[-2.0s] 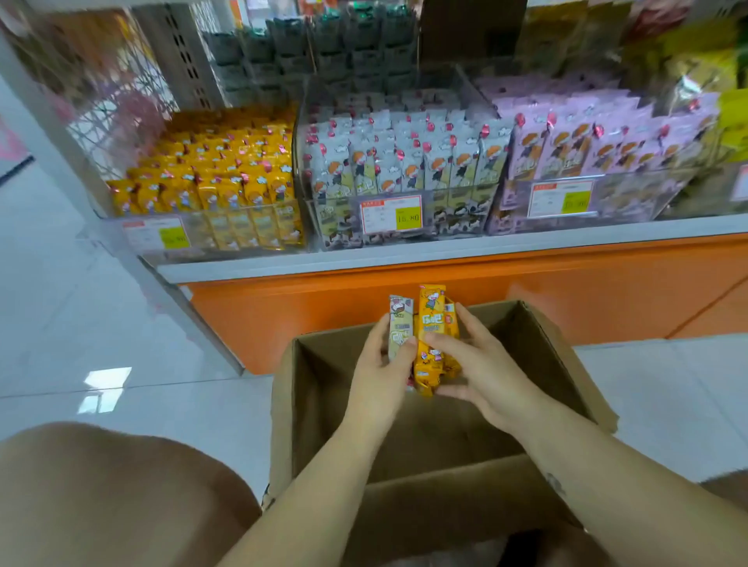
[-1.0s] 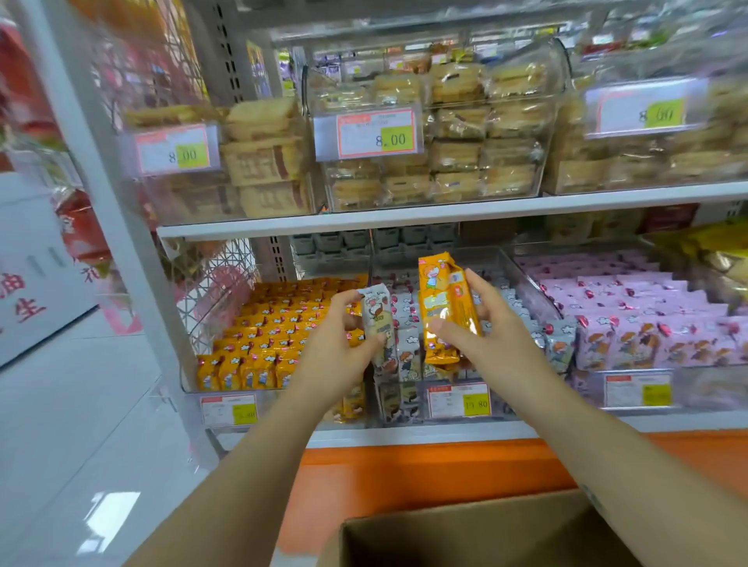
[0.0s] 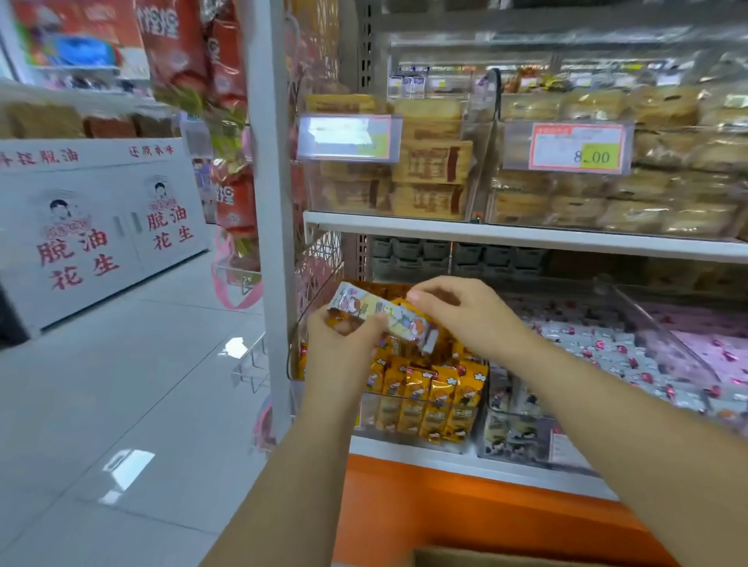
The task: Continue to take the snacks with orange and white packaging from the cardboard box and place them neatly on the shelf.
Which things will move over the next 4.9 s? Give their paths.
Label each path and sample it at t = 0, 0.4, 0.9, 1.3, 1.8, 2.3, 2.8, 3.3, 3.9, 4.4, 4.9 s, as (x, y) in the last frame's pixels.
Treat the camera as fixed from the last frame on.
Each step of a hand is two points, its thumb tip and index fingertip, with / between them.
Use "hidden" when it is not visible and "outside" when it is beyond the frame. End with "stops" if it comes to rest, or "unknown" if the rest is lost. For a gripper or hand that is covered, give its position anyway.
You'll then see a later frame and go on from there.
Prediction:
white snack packet: (383, 316) (504, 293) (511, 385) (507, 387) hidden hidden hidden hidden hidden hidden hidden
orange snack packet: (409, 309) (431, 308) (431, 308) (431, 308) (431, 308) (431, 308) (431, 308) (412, 307) (333, 302) (330, 334) (336, 364)
orange snack packet: (491, 341) (440, 339) (440, 339) (434, 337) (420, 315) (357, 320) (347, 369) (346, 369) (346, 369) (346, 369) hidden
orange snack packet: hidden hidden (418, 354) (396, 350) (394, 338) (306, 306) (302, 355) (320, 345) (295, 346) (317, 336) hidden
left hand: (388, 311)/(352, 304) (432, 330)/(412, 298) (424, 353)/(426, 331) (392, 346)/(386, 320) (390, 341)/(384, 312) (300, 302)/(298, 279) (308, 358)/(306, 312) (325, 327)/(330, 310) (297, 325)/(305, 308) (309, 333)/(321, 312) (314, 352)/(320, 353)
right hand: (408, 292)/(405, 288) (502, 276)/(522, 255) (501, 372)/(506, 364) (459, 341)/(490, 344) (424, 320)/(428, 295) (354, 312)/(364, 275) (339, 366)/(342, 352) (428, 320)/(418, 289) (312, 303)/(335, 265) (317, 335)/(323, 307) (329, 376)/(327, 361)

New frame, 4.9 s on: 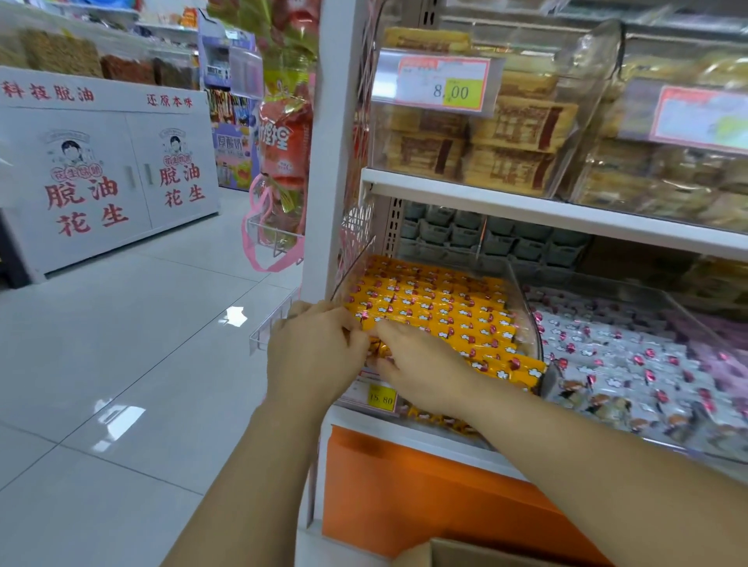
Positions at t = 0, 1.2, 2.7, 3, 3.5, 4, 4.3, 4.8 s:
left hand: (353, 325)/(357, 328) (422, 291)/(421, 272) (430, 278)/(422, 269) (427, 279)/(422, 267) (428, 296)/(422, 280) (429, 310)/(422, 292) (425, 328)/(420, 298) (425, 331)/(419, 312)
right hand: (366, 353)/(362, 337) (432, 306)/(435, 277) (429, 308)/(441, 272) (430, 311)/(440, 275) (435, 325)/(437, 289) (436, 344)/(439, 297) (441, 359)/(439, 315) (440, 363)/(440, 320)

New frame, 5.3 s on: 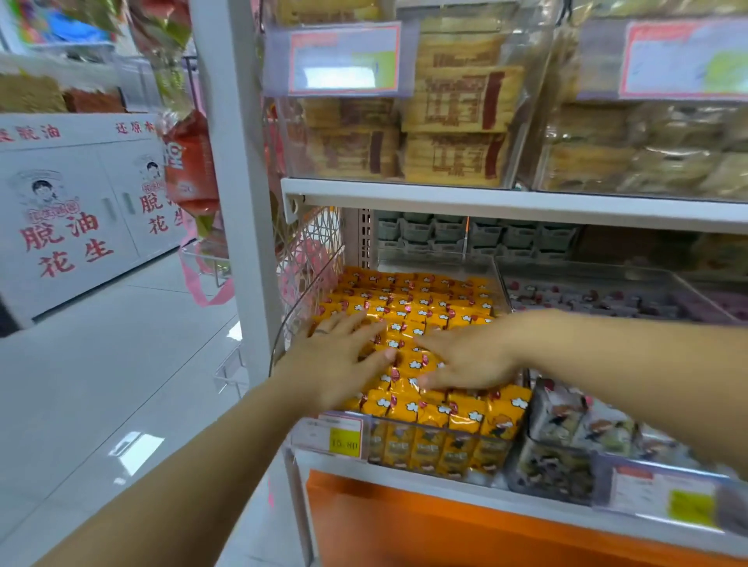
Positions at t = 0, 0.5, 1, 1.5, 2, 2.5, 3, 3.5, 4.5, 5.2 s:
left hand: (390, 344)/(386, 312) (475, 415)/(475, 387) (463, 419)/(458, 407) (461, 402)/(458, 394) (488, 385)/(480, 342) (498, 349)/(487, 329) (481, 309)/(474, 279) (481, 311)/(464, 304) (273, 371)/(283, 345) (282, 372)/(278, 361)
right hand: (411, 382)/(409, 333) (479, 409)/(478, 379) (471, 416)/(464, 384) (481, 402)/(480, 397) (517, 343)/(494, 327) (523, 342)/(493, 330) (533, 343)/(494, 329) (534, 341)/(493, 325) (321, 327)/(351, 307) (313, 317)/(328, 294)

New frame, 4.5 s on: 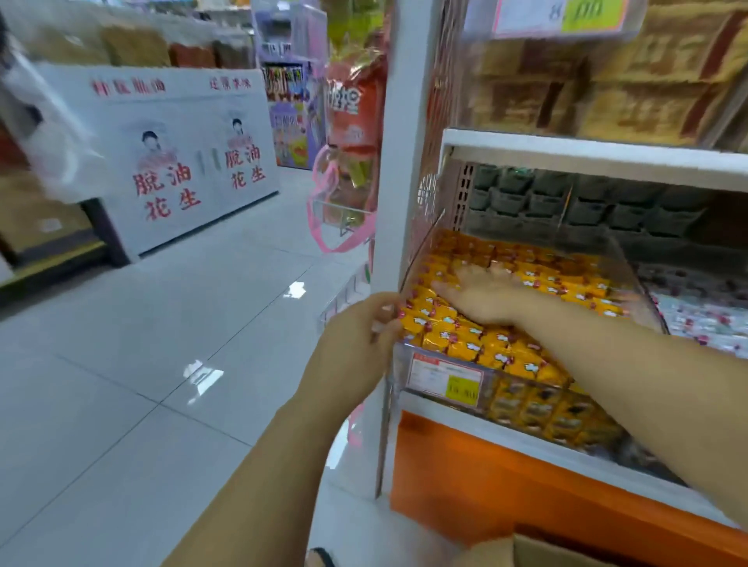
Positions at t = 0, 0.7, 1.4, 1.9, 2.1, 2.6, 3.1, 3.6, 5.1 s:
left hand: (402, 316)/(410, 294) (407, 318)/(407, 308) (393, 330)/(407, 300) (382, 325)/(396, 299) (378, 325)/(395, 303) (378, 323)/(396, 307) (399, 319)/(405, 296) (432, 314)/(445, 302) (744, 346)/(735, 314)
right hand: (430, 284)/(453, 270) (427, 273)/(435, 254) (427, 304)/(422, 277) (401, 326)/(399, 304) (403, 327)/(393, 316) (407, 328)/(403, 336) (421, 337)/(418, 293) (491, 331)/(492, 289) outside/(724, 339)

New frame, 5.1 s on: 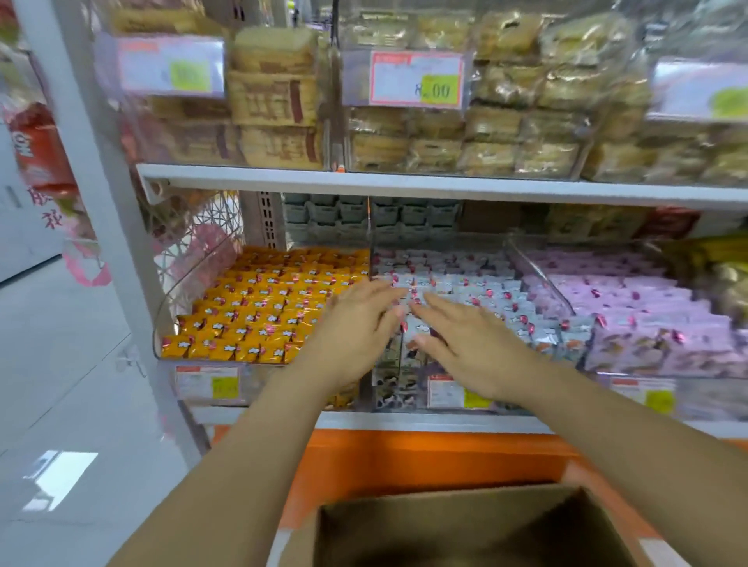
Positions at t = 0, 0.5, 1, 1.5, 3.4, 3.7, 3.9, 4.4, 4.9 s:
left hand: (399, 301)/(406, 279) (403, 286)/(406, 302) (382, 278)/(389, 264) (379, 278)/(389, 263) unknown
right hand: (413, 335)/(406, 298) (423, 278)/(430, 303) (412, 294)/(432, 276) (427, 275)/(444, 271) unknown

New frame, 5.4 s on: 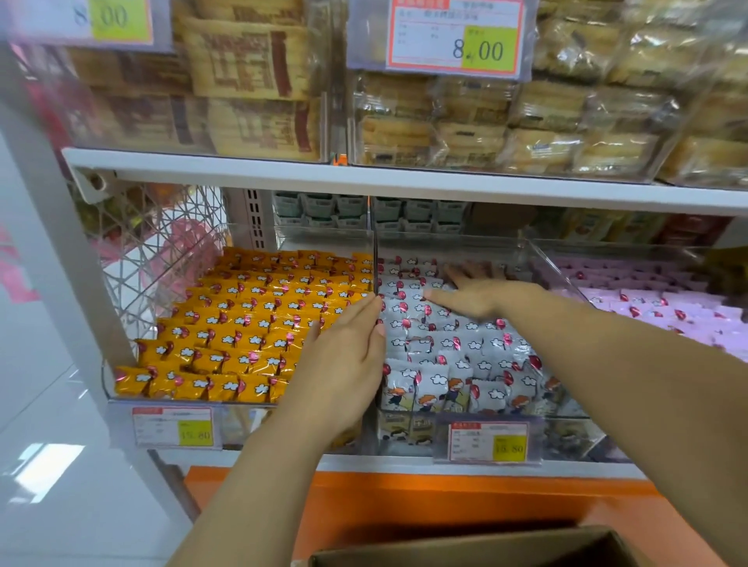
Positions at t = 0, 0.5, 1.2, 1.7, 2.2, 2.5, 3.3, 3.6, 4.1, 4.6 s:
white snack packet: hidden hidden (626, 392) (581, 382) (569, 391) (574, 395) (581, 391) (578, 369) (578, 392) (572, 392)
left hand: (383, 319)/(382, 285) (376, 315)/(380, 286) (381, 313)/(382, 286) (589, 391)/(566, 351) (574, 395)/(576, 354) (577, 404)/(577, 366) (614, 394)/(605, 369) (607, 379)/(590, 379) (610, 401)/(604, 384) (603, 403)/(592, 385)
right hand: (419, 291)/(440, 264) (381, 290)/(396, 268) (456, 288)/(465, 291) (608, 384)/(577, 343) (600, 382)/(564, 369) (604, 383)/(570, 363) (666, 410)/(647, 356) (665, 406)/(646, 351) (663, 408)/(641, 357) (664, 406)/(646, 351)

